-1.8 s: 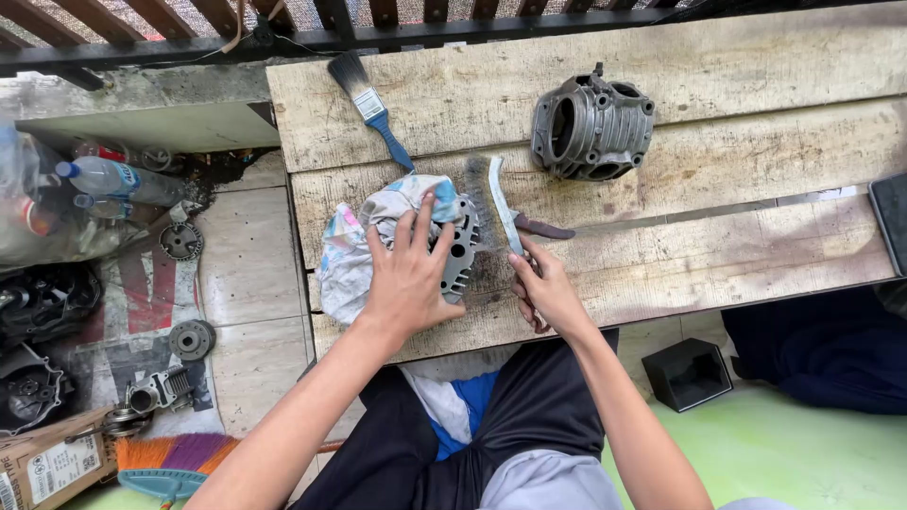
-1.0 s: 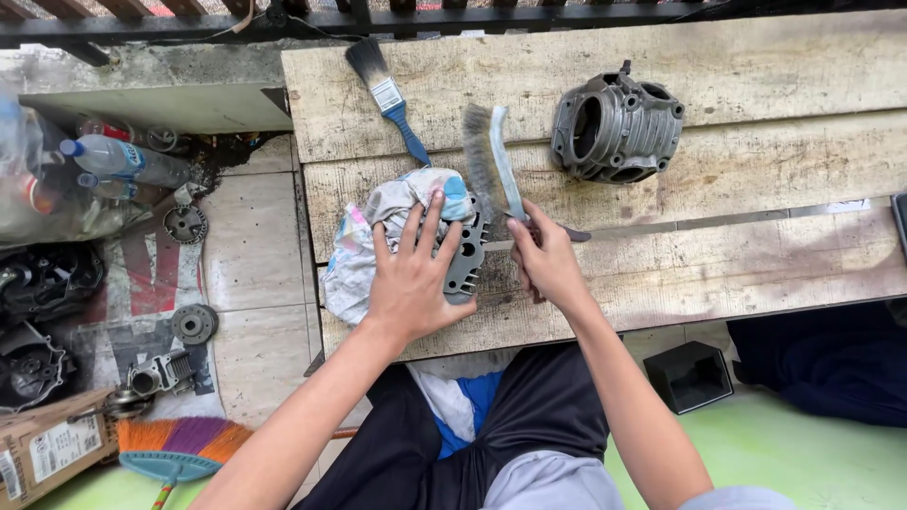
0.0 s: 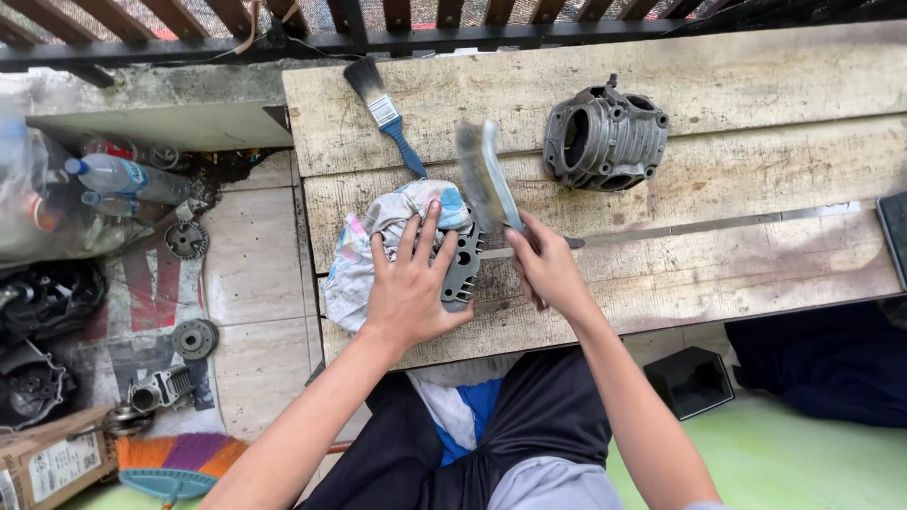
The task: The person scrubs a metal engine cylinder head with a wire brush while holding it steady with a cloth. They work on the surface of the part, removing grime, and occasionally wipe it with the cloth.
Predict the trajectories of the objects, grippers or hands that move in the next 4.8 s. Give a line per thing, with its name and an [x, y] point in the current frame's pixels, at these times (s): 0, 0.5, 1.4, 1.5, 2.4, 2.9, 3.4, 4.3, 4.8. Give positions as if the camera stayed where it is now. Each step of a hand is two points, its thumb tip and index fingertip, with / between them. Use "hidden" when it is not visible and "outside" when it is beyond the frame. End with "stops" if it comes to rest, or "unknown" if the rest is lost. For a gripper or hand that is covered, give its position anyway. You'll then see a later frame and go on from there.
wire brush: [500, 191] [503, 200] [522, 243] [509, 211] [493, 179] [497, 191] [506, 206] [488, 172] [484, 172]
right hand: [510, 233]/[512, 213] [516, 239]/[516, 219] [531, 286]/[531, 266] [522, 253]/[521, 233] [511, 222]/[509, 200] [509, 238]/[510, 211] [524, 246]/[520, 227] [507, 215]/[506, 196] [503, 213]/[501, 194]

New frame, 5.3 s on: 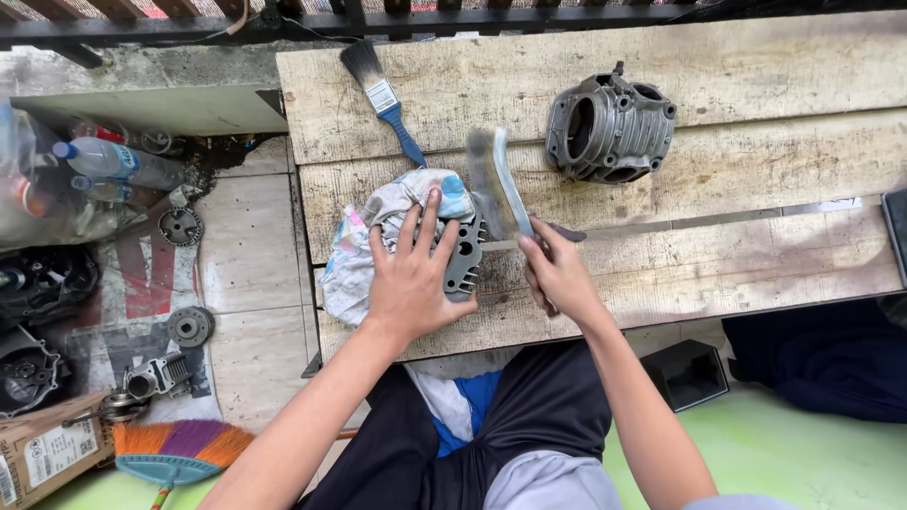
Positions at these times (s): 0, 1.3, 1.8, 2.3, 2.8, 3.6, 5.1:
wire brush: [510, 195] [498, 171] [512, 210] [520, 228] [516, 209] [526, 237] [492, 181]
right hand: [526, 239]/[524, 222] [512, 212]/[513, 197] [529, 252]/[526, 234] [533, 273]/[532, 255] [529, 256]/[528, 234] [542, 281]/[538, 262] [512, 229]/[505, 205]

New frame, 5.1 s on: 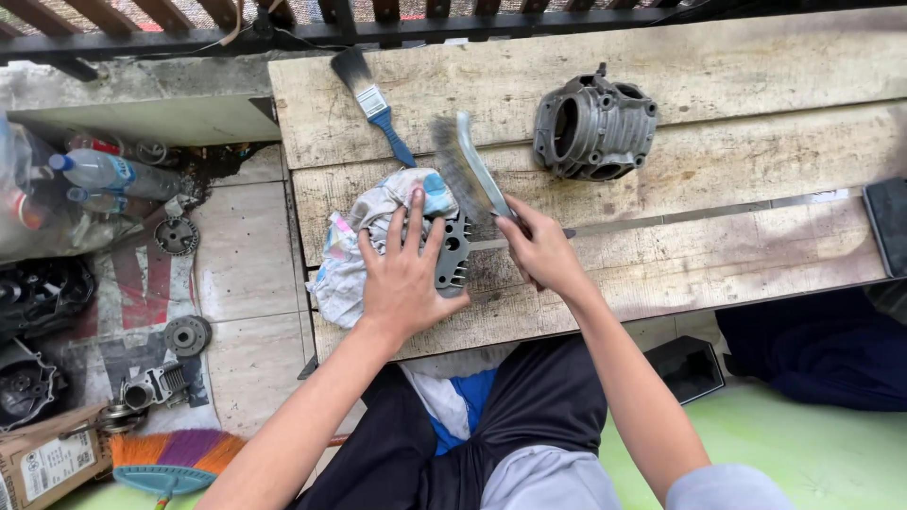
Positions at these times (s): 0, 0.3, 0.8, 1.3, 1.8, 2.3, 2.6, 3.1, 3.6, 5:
wire brush: [482, 177] [500, 207] [466, 155] [518, 200] [495, 200] [472, 164] [512, 229] [487, 183] [474, 169] [474, 166]
right hand: [502, 224]/[496, 201] [516, 246]/[512, 226] [489, 198]/[484, 180] [536, 244]/[526, 222] [507, 243]/[505, 225] [493, 209]/[488, 189] [527, 272]/[528, 253] [506, 232]/[504, 208] [502, 214]/[494, 192] [502, 209]/[494, 189]

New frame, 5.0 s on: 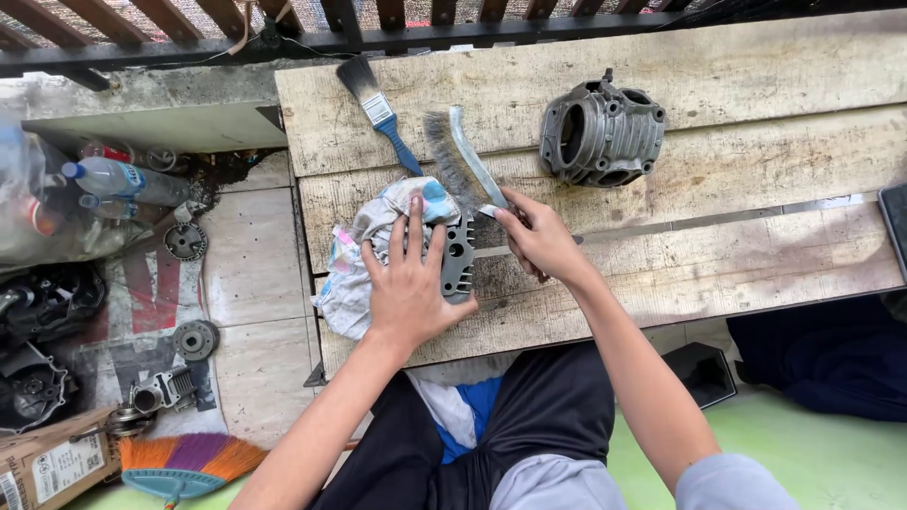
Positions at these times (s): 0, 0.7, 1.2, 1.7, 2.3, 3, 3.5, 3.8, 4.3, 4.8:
wire brush: [476, 171] [474, 162] [498, 194] [513, 226] [513, 219] [520, 245] [476, 173] [513, 224] [501, 213] [481, 180]
left hand: [472, 295]/[441, 226] [475, 291]/[442, 222] [478, 278]/[443, 223] [476, 277]/[443, 224] [467, 261]/[443, 224] [471, 261]/[438, 227] [478, 273]/[433, 225] [478, 277]/[437, 227] stops
right hand: [504, 213]/[496, 194] [499, 201]/[491, 185] [521, 238]/[513, 219] [536, 269]/[529, 249] [530, 262]/[522, 241] [542, 288]/[533, 268] [498, 215]/[490, 197] [535, 270]/[526, 250] [522, 256]/[514, 237] [506, 220]/[498, 204]

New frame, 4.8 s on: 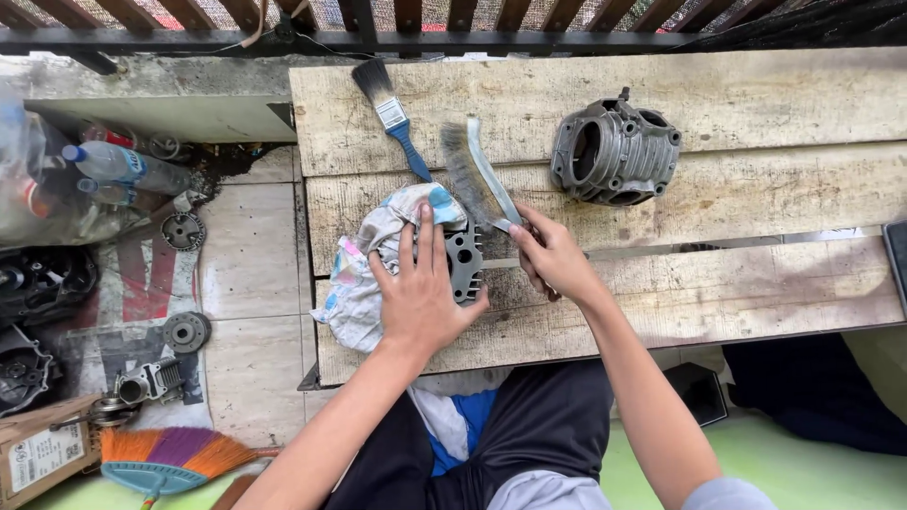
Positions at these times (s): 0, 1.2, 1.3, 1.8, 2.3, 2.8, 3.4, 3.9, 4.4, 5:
wire brush: [493, 186] [478, 165] [469, 158] [503, 199] [527, 244] [483, 179] [484, 181] [494, 177] [526, 227] [515, 220]
right hand: [517, 228]/[508, 211] [496, 207]/[492, 190] [489, 203]/[486, 183] [522, 242]/[515, 225] [549, 287]/[539, 267] [512, 220]/[505, 200] [507, 223]/[502, 199] [517, 219]/[509, 199] [540, 274]/[542, 250] [540, 264]/[535, 239]

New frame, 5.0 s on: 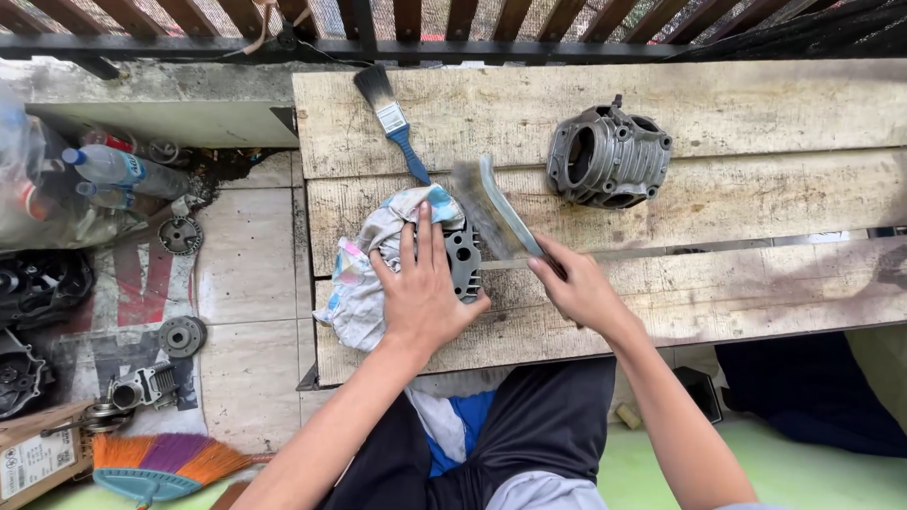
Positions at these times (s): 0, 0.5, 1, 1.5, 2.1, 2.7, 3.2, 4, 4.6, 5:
wire brush: [510, 218] [472, 168] [516, 224] [489, 181] [521, 224] [503, 203] [525, 201] [511, 209] [526, 240] [487, 169]
right hand: [535, 262]/[529, 238] [498, 207]/[490, 187] [544, 267]/[531, 245] [516, 222]/[509, 204] [544, 262]/[538, 248] [529, 244]/[523, 224] [544, 245]/[534, 226] [531, 252]/[529, 228] [548, 280]/[542, 261] [506, 211]/[499, 194]

